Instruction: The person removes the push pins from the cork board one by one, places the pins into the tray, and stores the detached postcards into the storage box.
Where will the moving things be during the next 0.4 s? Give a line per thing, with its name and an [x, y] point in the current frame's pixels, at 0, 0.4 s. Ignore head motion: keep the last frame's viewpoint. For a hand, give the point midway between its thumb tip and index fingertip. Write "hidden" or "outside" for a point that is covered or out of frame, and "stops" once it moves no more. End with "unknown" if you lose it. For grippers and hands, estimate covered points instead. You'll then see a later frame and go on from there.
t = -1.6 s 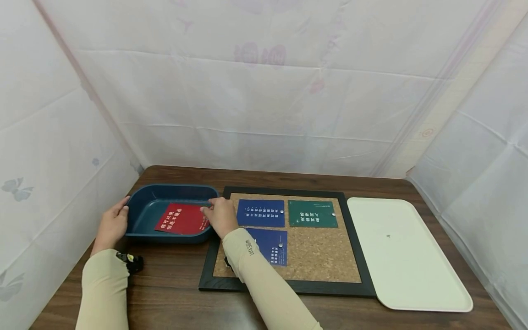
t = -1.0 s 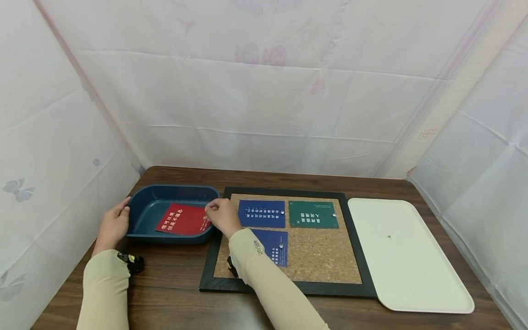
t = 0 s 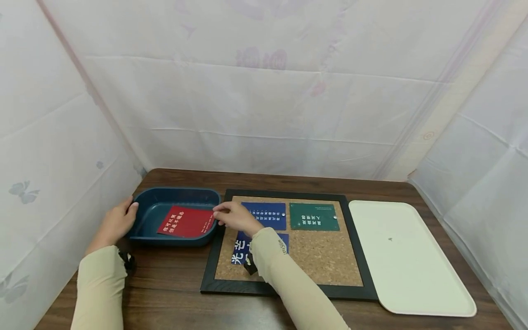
left hand: [127, 198] [140, 190]

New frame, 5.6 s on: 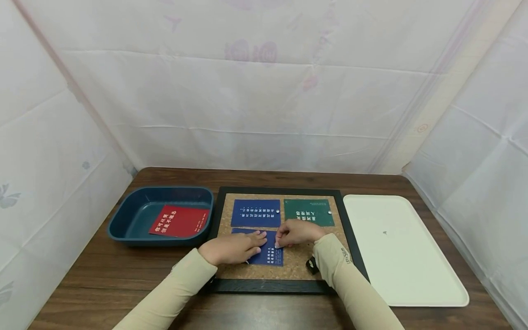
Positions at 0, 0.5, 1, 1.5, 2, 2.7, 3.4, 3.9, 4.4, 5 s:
white push pin: [276, 246] [276, 246] [276, 246] [277, 245] [277, 246] [276, 246] [277, 245] [283, 240] [296, 234] [316, 227]
right hand: [271, 247] [271, 248] [271, 248] [272, 248] [271, 248] [272, 248] [272, 246] [278, 241] [291, 235] [311, 229]

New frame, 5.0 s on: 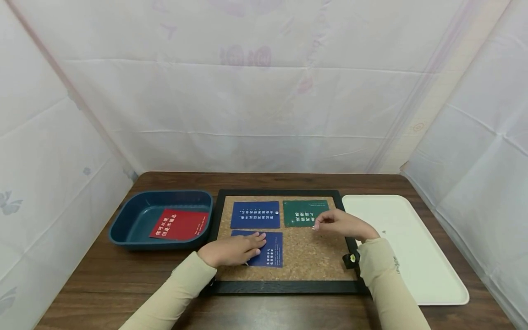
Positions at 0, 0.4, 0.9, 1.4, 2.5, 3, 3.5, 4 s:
white push pin: [314, 227] [330, 223] [350, 222] [369, 221] [388, 230] [388, 234] stops
right hand: [310, 229] [326, 226] [348, 223] [366, 224] [387, 233] [387, 237] stops

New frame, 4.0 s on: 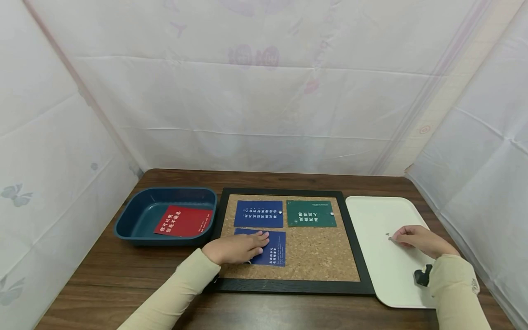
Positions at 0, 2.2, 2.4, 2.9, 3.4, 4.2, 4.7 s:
right hand: [390, 242] [336, 216] [324, 218] [300, 223] [285, 231] [279, 237] [278, 235]

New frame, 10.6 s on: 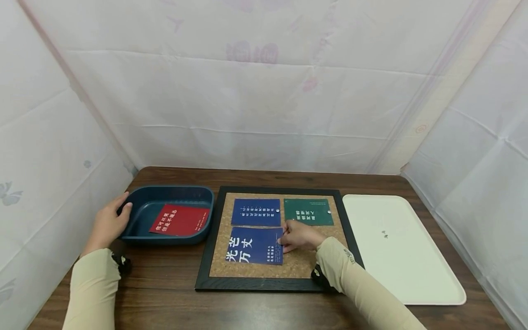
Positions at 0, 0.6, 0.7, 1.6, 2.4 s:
blue postcard with large white characters: [255, 246] [255, 245] [255, 246] [256, 244] [248, 229]
right hand: [273, 240] [272, 240] [272, 240] [273, 236] [269, 224]

